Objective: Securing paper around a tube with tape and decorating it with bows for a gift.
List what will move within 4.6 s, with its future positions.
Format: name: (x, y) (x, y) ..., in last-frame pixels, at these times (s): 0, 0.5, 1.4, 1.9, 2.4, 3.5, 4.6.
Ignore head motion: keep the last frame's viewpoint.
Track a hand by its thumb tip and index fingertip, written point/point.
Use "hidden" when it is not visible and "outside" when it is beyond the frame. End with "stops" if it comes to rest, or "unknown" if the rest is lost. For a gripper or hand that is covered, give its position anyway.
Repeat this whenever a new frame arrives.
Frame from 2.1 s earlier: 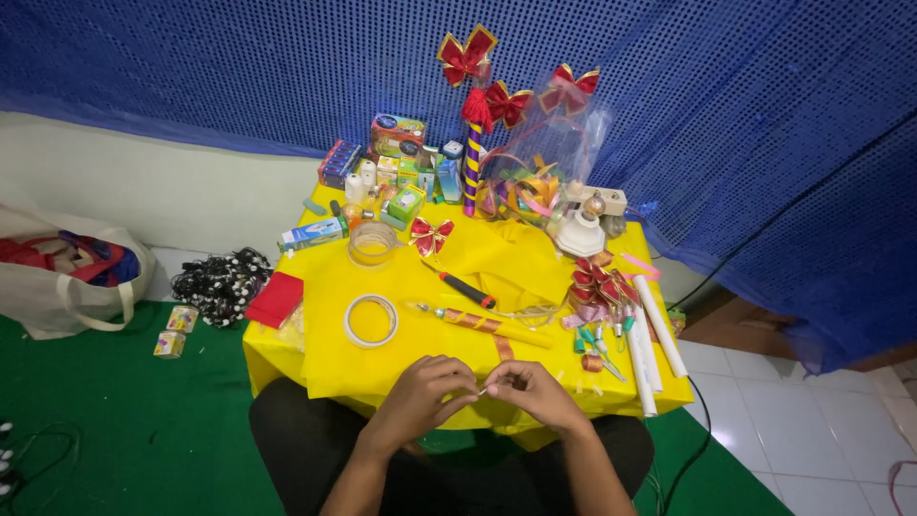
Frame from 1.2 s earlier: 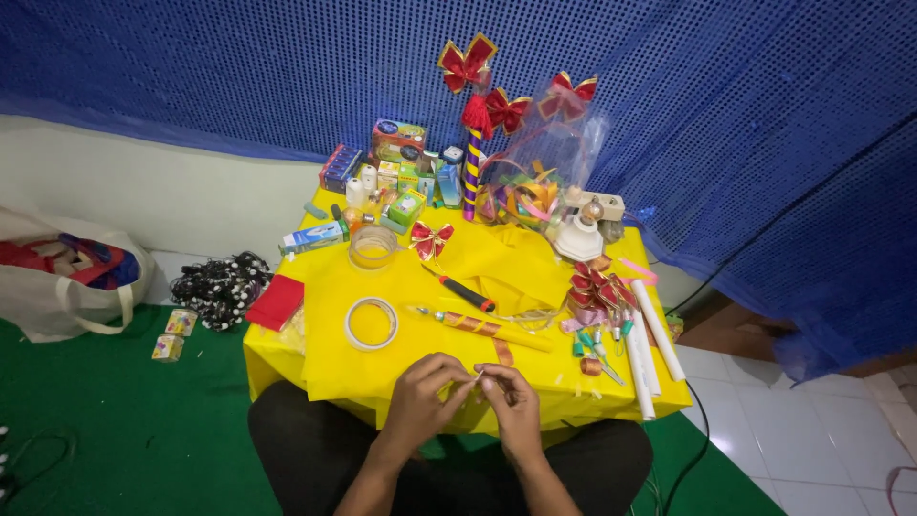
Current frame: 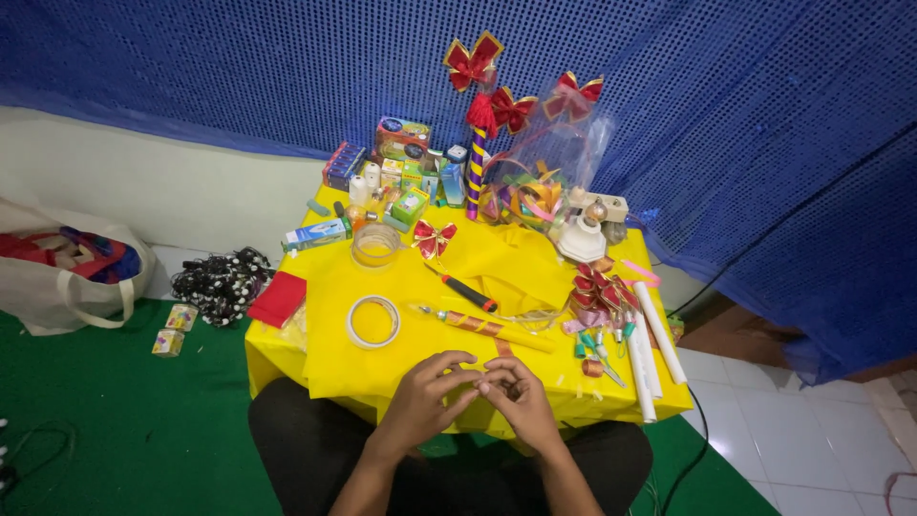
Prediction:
red and black utility knife: (464, 290) (464, 290) (461, 281) (523, 331) (486, 384) (477, 381) (485, 303)
small piece of white tape: (480, 378) (453, 379) (440, 374) (407, 348) (425, 351) (436, 359) (415, 353)
left hand: (475, 393)/(479, 378) (450, 389)/(447, 380) (438, 382)/(432, 378) (408, 358)/(403, 346) (422, 362)/(420, 350) (436, 368)/(437, 355) (410, 367)/(412, 352)
right hand: (483, 388)/(484, 368) (485, 337)/(487, 322) (471, 297)/(470, 285) (518, 350)/(521, 320) (514, 409)/(508, 386) (503, 406)/(498, 382) (489, 329)/(496, 306)

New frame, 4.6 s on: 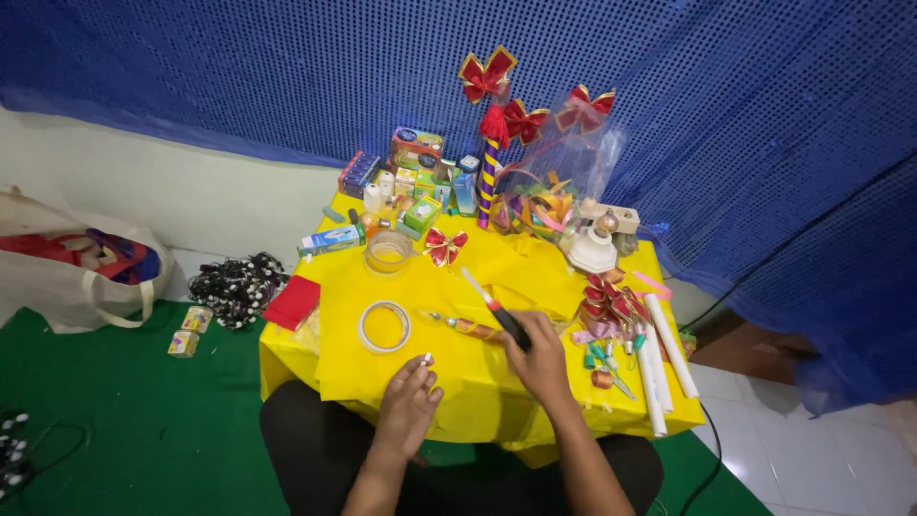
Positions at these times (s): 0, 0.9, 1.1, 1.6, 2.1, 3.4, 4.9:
red and black utility knife: (499, 311) (476, 290) stops
small piece of white tape: (427, 358) (419, 339) (421, 340) (423, 342) (411, 339) (399, 344) (484, 384)
left hand: (422, 372)/(424, 357) (393, 358)/(417, 342) (393, 359)/(419, 342) (393, 361)/(419, 344) (391, 364)/(398, 340) (387, 361)/(388, 338) (471, 383)/(476, 377)
right hand: (501, 337)/(509, 314) (434, 332)/(433, 328) (428, 339)/(426, 338) (426, 342)/(423, 341) (419, 339)/(417, 339) (413, 347)/(412, 334) (491, 393)/(489, 385)

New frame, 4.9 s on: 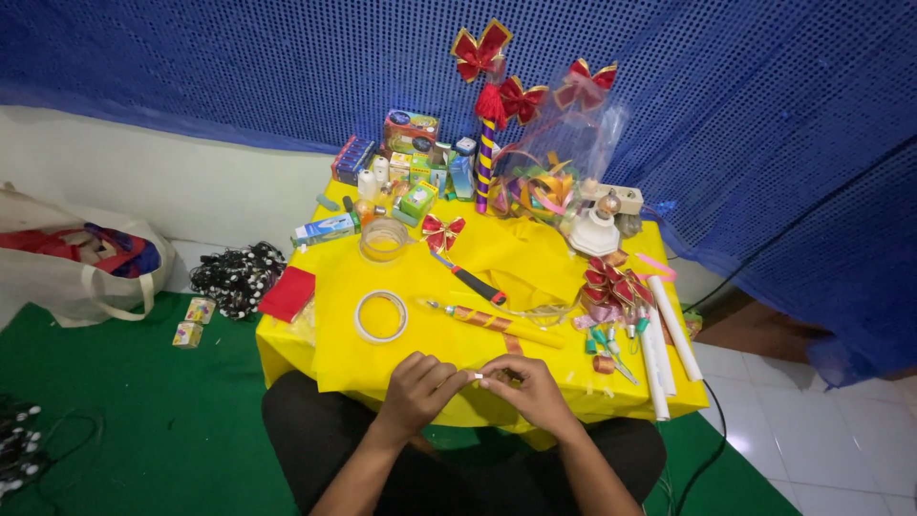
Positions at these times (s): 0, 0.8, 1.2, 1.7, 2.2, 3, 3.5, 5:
small piece of white tape: (477, 376) (485, 369) (520, 354) (526, 351) (526, 348) (525, 346) (520, 350) (520, 354)
left hand: (463, 375)/(468, 370) (465, 370)/(469, 362) (489, 374)/(494, 352) (496, 381)/(506, 359) (493, 383)/(515, 347) (499, 383)/(514, 351) (497, 386)/(513, 347) (496, 386)/(514, 358)
right hand: (485, 384)/(482, 376) (492, 375)/(492, 367) (525, 359)/(526, 354) (531, 358)/(529, 352) (529, 355)/(529, 348) (530, 354)/(529, 346) (525, 355)/(521, 349) (525, 362)/(520, 354)

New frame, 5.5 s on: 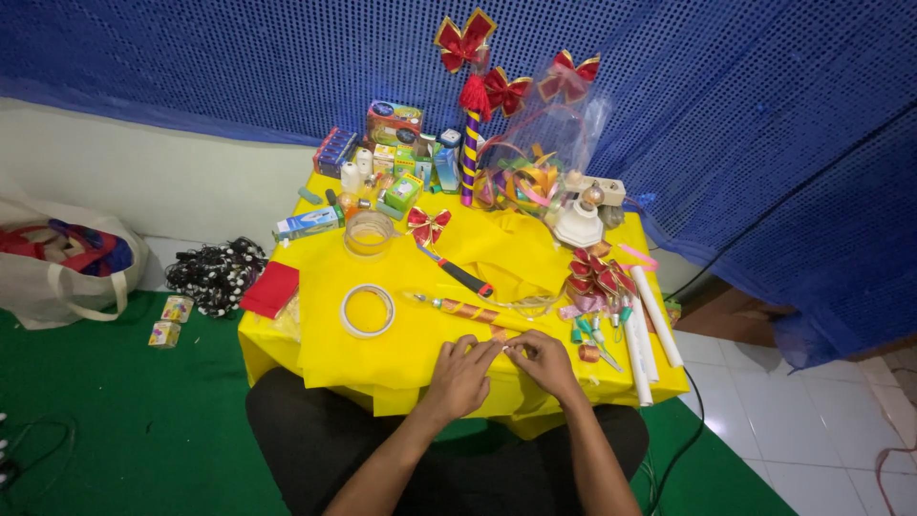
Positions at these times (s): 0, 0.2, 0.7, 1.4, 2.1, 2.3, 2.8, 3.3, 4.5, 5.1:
left hand: (484, 377)/(501, 349) (484, 376)/(501, 348) (485, 378)/(503, 349) (485, 378)/(504, 350) (484, 375)/(503, 352) (484, 375)/(504, 350) (485, 371)/(505, 351) (487, 382)/(502, 346) (463, 315)/(477, 306) (462, 312)/(478, 303)
right hand: (513, 354)/(507, 347) (514, 355)/(507, 347) (512, 355)/(507, 346) (513, 355)/(506, 346) (523, 346)/(514, 339) (523, 346)/(515, 338) (522, 345)/(515, 338) (536, 341)/(534, 323) (533, 343)/(530, 333) (546, 342)/(554, 330)

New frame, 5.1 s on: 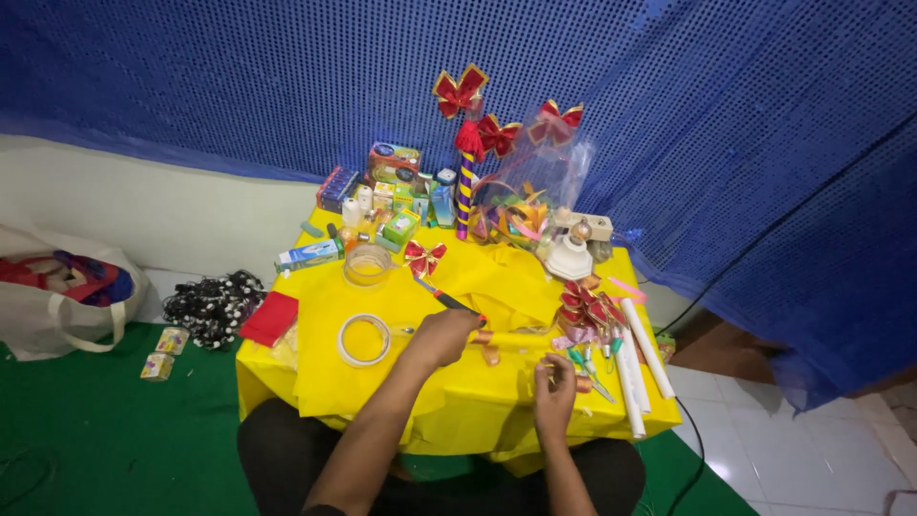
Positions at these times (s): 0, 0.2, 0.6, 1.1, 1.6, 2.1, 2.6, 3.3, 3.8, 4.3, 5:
yellow tube with orange ribbon and bulb: (483, 338) (479, 335) (466, 364) (465, 362) (465, 372) (469, 365) (470, 365) (477, 361) (499, 333) (496, 338) (446, 394)
left hand: (458, 338)/(473, 329) (456, 349)/(466, 331) (447, 386)/(451, 365) (445, 386)/(456, 348) (458, 393)/(461, 363) (455, 386)/(462, 362) (462, 388)/(462, 361) (471, 383)/(470, 356) (489, 352)/(493, 328) (484, 325)/(485, 321) (454, 366)/(465, 359)
right hand: (539, 368)/(546, 356) (531, 363)/(533, 346) (481, 374)/(483, 357) (489, 370)/(488, 364) (499, 368)/(496, 364) (505, 363)/(501, 357) (510, 360)/(500, 353) (505, 357)/(504, 344) (518, 324)/(534, 322) (520, 321)/(532, 317) (456, 377)/(460, 357)

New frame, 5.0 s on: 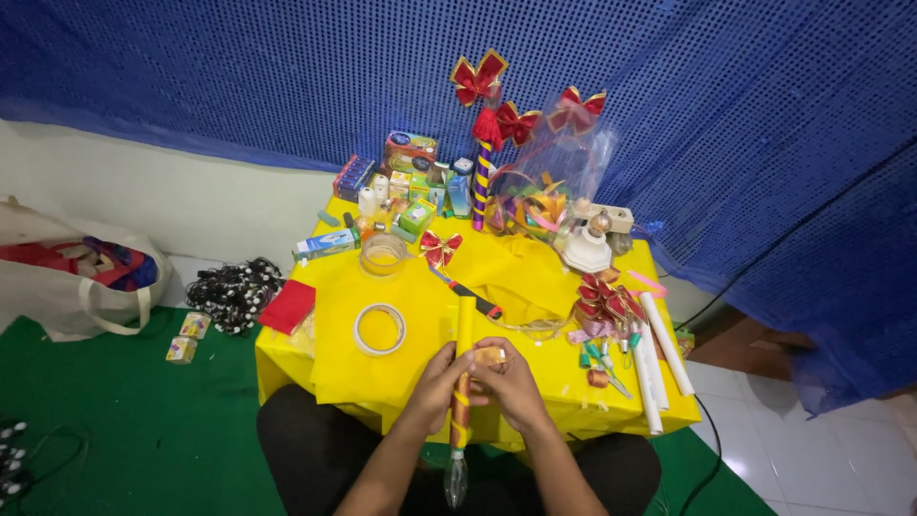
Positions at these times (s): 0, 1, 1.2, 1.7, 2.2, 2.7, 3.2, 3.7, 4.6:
yellow tube with orange ribbon and bulb: (461, 384) (447, 396) stops
left hand: (470, 357)/(480, 350) (453, 371)/(464, 363) (465, 381)/(463, 368) (475, 388)/(460, 372) (475, 389)/(462, 377) (472, 386)/(457, 375) (470, 383)/(457, 374) (472, 386)/(461, 375) (474, 389)/(466, 378)
right hand: (471, 368)/(476, 348) (489, 375)/(489, 361) (486, 381)/(486, 376) (484, 391)/(491, 368) (486, 383)/(502, 366) (482, 387)/(489, 363) (484, 390)/(486, 380) stops

